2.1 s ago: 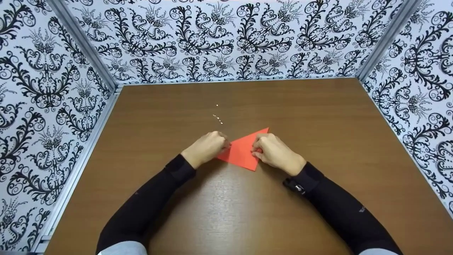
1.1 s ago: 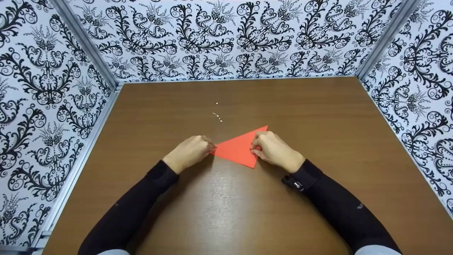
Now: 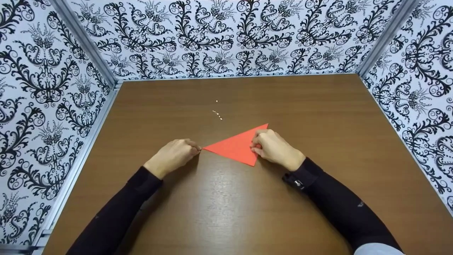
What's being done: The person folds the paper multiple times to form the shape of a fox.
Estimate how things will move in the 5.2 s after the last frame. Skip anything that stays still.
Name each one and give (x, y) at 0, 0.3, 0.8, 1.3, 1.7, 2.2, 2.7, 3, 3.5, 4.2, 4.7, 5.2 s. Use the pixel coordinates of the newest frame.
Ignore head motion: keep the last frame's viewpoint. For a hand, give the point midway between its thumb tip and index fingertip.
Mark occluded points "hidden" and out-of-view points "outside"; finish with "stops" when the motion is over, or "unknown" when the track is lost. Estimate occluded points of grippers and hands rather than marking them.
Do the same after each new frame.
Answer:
red origami paper: (240, 147) (240, 146) (240, 147) (242, 145) (245, 146) (245, 146) (245, 146) (245, 146) (245, 145) (246, 145) (243, 143) (242, 129)
left hand: (199, 154) (200, 155) (205, 150) (235, 154) (240, 155) (240, 154) (239, 155) (239, 155) (239, 155) (239, 154) (238, 137) (238, 120)
right hand: (254, 151) (254, 151) (254, 151) (254, 151) (255, 152) (254, 151) (269, 128) (270, 129) (271, 128) (271, 127) (271, 124) (273, 114)

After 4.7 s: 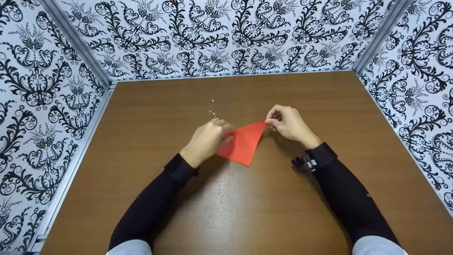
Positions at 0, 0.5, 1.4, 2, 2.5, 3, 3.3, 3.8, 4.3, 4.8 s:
red origami paper: (240, 143) (238, 129) (242, 126) (245, 131) (242, 128) (228, 119) (223, 116) (231, 120) (244, 130) (243, 131)
left hand: (234, 137) (234, 120) (241, 121) (246, 127) (241, 123) (225, 113) (219, 110) (230, 116) (244, 127) (245, 127)
right hand: (267, 123) (269, 113) (256, 115) (251, 125) (254, 123) (263, 115) (271, 110) (264, 110) (253, 120) (250, 128)

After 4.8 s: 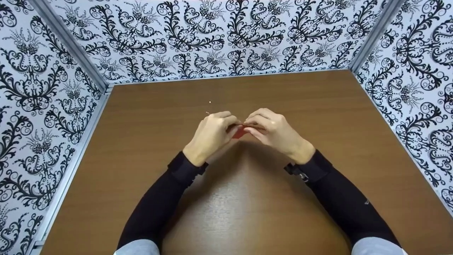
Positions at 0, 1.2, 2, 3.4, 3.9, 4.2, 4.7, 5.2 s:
red origami paper: (240, 132) (246, 137) (258, 120) (253, 126) (246, 130) (243, 130) (236, 130) (237, 132)
left hand: (242, 128) (245, 129) (224, 113) (228, 112) (233, 121) (231, 121) (222, 118) (221, 121)
right hand: (247, 128) (250, 128) (270, 113) (264, 118) (257, 123) (255, 124) (257, 121) (261, 120)

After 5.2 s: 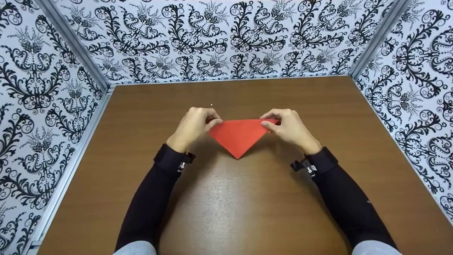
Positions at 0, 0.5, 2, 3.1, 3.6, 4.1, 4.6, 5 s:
red origami paper: (239, 135) (239, 142) (241, 147) (238, 146) stops
left hand: (223, 124) (222, 130) (227, 152) stops
right hand: (262, 124) (261, 130) (263, 139) (244, 166) (244, 171) (243, 169) (243, 164) (243, 163)

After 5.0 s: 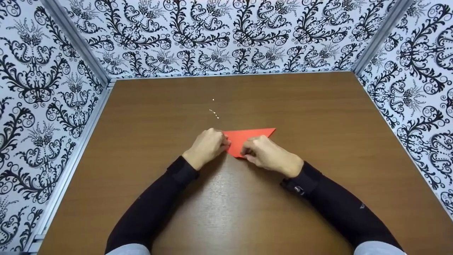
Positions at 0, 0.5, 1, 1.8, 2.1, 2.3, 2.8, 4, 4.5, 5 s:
left hand: (229, 148) (230, 147) (229, 145) (226, 142) (225, 143) (224, 143) (226, 142) (225, 142) (225, 142) (227, 138)
right hand: (246, 158) (243, 154) (243, 141) (241, 134) stops

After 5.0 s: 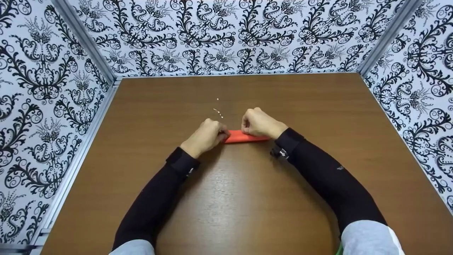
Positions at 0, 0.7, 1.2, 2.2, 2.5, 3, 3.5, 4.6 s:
left hand: (231, 137) (242, 139) (241, 142) (237, 145) (231, 146) (224, 147) (229, 140) (239, 145)

